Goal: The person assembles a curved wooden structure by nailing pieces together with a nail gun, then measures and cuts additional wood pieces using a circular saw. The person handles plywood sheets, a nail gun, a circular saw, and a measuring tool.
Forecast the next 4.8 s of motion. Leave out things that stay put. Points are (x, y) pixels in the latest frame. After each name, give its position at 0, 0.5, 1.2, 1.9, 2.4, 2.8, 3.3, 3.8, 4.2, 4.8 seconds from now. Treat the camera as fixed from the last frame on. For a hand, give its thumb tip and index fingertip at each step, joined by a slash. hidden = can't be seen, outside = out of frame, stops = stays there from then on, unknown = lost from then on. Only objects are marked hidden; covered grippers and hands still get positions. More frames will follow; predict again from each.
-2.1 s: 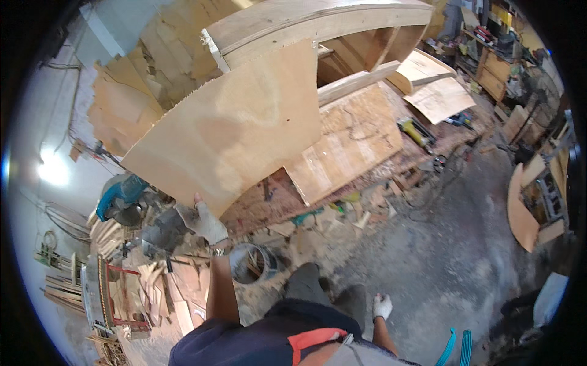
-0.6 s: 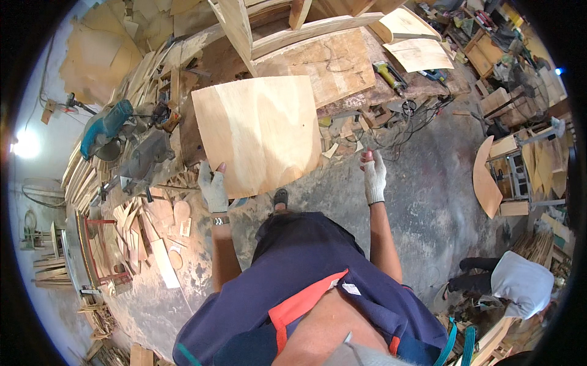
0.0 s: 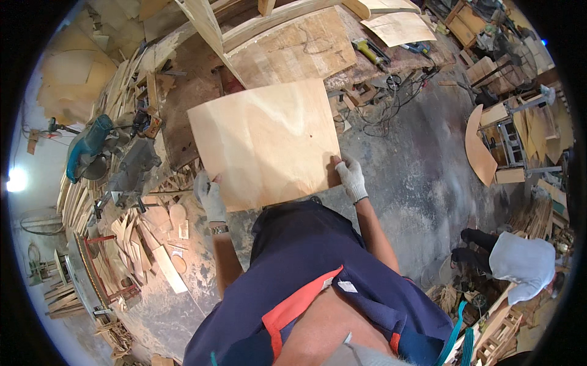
rectangular plywood sheet: (266, 145) (219, 147) (205, 122) stops
combination square: hidden hidden hidden hidden (170, 74) (170, 74) (170, 74) (166, 73) (189, 115) (230, 44)
left hand: (216, 178)/(209, 171) (193, 202)/(199, 199) (207, 164)/(209, 164) (272, 205)/(273, 207) (220, 143)/(215, 145) (196, 82)/(189, 87) (190, 75)/(173, 79) (172, 88)/(174, 93) (178, 134)/(177, 148) (197, 63)/(192, 74)
right hand: (337, 155)/(336, 158) (339, 168)/(335, 167) (353, 143)/(347, 142) (355, 120)/(352, 123) (365, 154)/(367, 154) (371, 200)/(376, 201) (351, 212)/(356, 216) (347, 207)/(352, 211) (326, 123)/(327, 126) (257, 45)/(254, 46)

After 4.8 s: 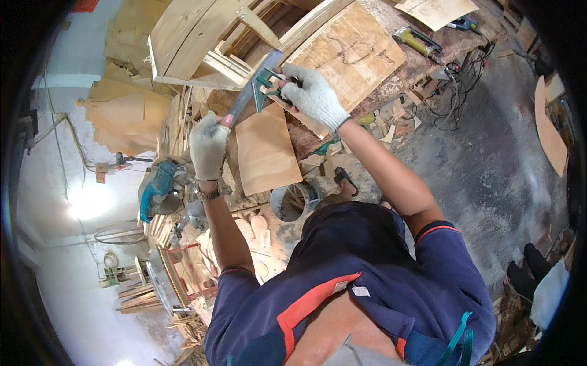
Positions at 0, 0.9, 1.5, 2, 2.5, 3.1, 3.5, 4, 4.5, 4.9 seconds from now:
combination square: (257, 84) (251, 75) (254, 74) (262, 68) (267, 70) (304, 187) (259, 160) (246, 152) (245, 155) (243, 160)
left hand: (227, 119)/(226, 130) (223, 104)/(222, 107) (222, 102)/(223, 106) (228, 99)/(228, 102) (236, 103)/(234, 103) (294, 211)/(296, 214) (268, 179)/(268, 180) (258, 164)/(258, 165) (250, 176)/(251, 173) (247, 184)/(246, 181)
right hand: (280, 85)/(278, 86) (274, 74)/(270, 66) (276, 74)/(279, 45) (279, 69)/(281, 40) (286, 72)/(286, 42) (390, 186)/(390, 177) (386, 178)/(388, 174) (345, 168)/(351, 163) (317, 165)/(320, 167) (313, 165)/(316, 165)

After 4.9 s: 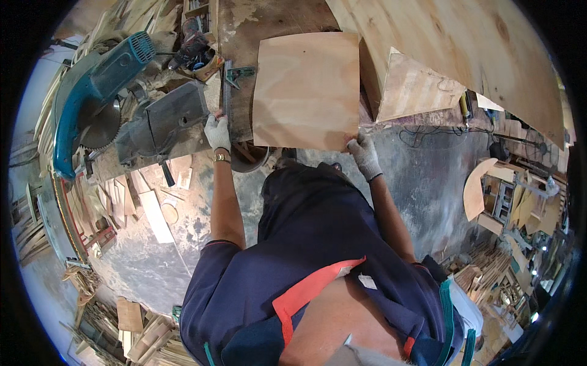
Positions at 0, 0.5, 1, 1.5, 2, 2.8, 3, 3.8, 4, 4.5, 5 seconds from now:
rectangular plywood sheet: (307, 90) (302, 91) (299, 91) (293, 96) stops
combination square: (229, 81) (236, 87) (267, 117) (267, 118) (267, 118) (266, 124) (265, 123) (265, 123) (264, 124) (258, 130) (266, 123)
blue pen: hidden hidden hidden hidden hidden hidden hidden (276, 148) (278, 147) (279, 160) (289, 90)
left hand: (223, 116)/(222, 111) (238, 118)/(238, 120) (262, 150)/(263, 155) (262, 148)/(262, 141) (263, 146)/(263, 140) (264, 145)/(265, 146) (264, 145)/(262, 144) (263, 154)/(256, 145) (261, 154)/(251, 146) (259, 158)/(268, 156) (258, 147)/(254, 144)
right hand: (347, 139)/(345, 138) (343, 137)/(338, 136) (337, 142)/(341, 138) (362, 113)/(359, 98) (511, 159)/(521, 114) (478, 177)/(477, 132) (427, 112)/(415, 80) (273, 143)/(271, 153) (271, 142)/(271, 152) (274, 154)/(276, 165) (282, 96)/(289, 98)

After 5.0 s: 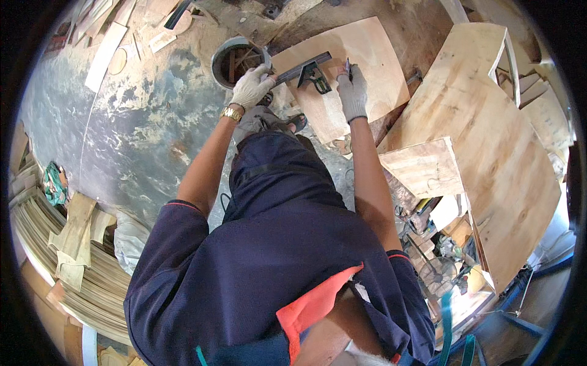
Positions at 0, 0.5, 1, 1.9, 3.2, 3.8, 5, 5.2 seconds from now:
rectangular plywood sheet: (341, 77) (341, 77) (341, 77) (341, 77) (336, 81) (308, 79) (242, 5) (242, 15)
combination square: (306, 69) (308, 69) (307, 68) (304, 66) (388, 18) (379, 13) stops
blue pen: (349, 70) (340, 62) (349, 74) (341, 55) hidden hidden (187, 118) (164, 83)
left hand: (272, 77)/(269, 71) (279, 83)/(279, 79) (278, 79)/(278, 75) (275, 75)/(272, 75) (371, 8)/(359, 4) (256, 105)/(253, 108) (175, 3)/(186, 5) (177, 14)/(187, 14)
right hand: (340, 67)/(341, 73) (330, 61)/(333, 66) (353, 65)/(353, 55) (335, 54)/(334, 55) (328, 137)/(324, 131) (275, 127)/(268, 128) (193, 108)/(184, 106) (176, 77)/(166, 75)

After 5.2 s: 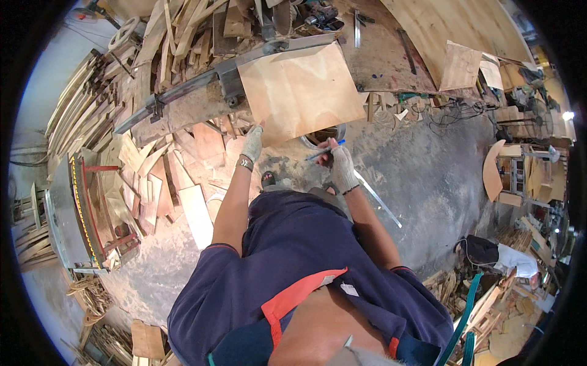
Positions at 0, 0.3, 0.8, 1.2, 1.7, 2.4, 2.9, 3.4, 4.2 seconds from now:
blue pen: (326, 150) (307, 132) (295, 112) (283, 111) (295, 111) (300, 114) hidden hidden hidden
teal miter saw: (280, 11) (280, 11) (280, 11) (280, 11) (280, 11) (280, 11) (280, 11) (280, 11) (297, 33)
left hand: (261, 124)/(262, 122) (262, 124)/(267, 124) (241, 120)/(243, 121) (255, 106)/(258, 109) (273, 105)/(280, 109) (272, 138)/(275, 116) (277, 137)/(279, 115) (275, 137)/(274, 115) (281, 137)/(280, 114)
right hand: (332, 139)/(320, 146) (312, 127)/(304, 129) (308, 111)/(298, 110) (302, 109)/(293, 110) (298, 108)/(290, 111) (311, 103)/(303, 108) (436, 29)/(433, 31) outside (324, 65)/(330, 56)

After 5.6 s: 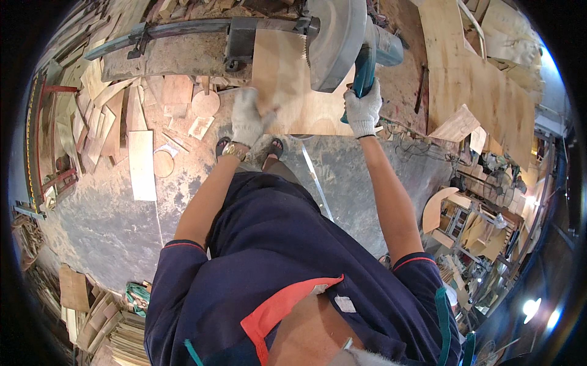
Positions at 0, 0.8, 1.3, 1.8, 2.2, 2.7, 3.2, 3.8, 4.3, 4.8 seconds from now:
rectangular plywood sheet: (305, 90) (305, 86) (305, 87) (303, 89) (297, 90) (301, 83) (304, 123) (300, 103) (311, 81) (308, 81)
teal miter saw: (349, 44) (351, 41) (351, 41) (346, 44) (341, 46) (397, 30) (398, 27) (398, 27) (397, 28) (368, 34)
left hand: (275, 110)/(259, 90) (270, 87)/(264, 88) (269, 87)/(262, 89) (270, 88)/(264, 91) (274, 78)/(266, 79) (268, 80)/(263, 80) (234, 120)/(244, 118) (248, 108)/(240, 108) (262, 80)/(253, 80) (264, 84)/(258, 86)
right hand: (351, 90)/(359, 83) (350, 88)/(360, 82) (351, 88)/(362, 82) (343, 91)/(353, 87) (336, 90)/(346, 87) (411, 25)/(407, 19) (363, 118)/(367, 102) (358, 106)/(359, 106) (438, 9)/(435, 2) (378, 62)/(382, 57)

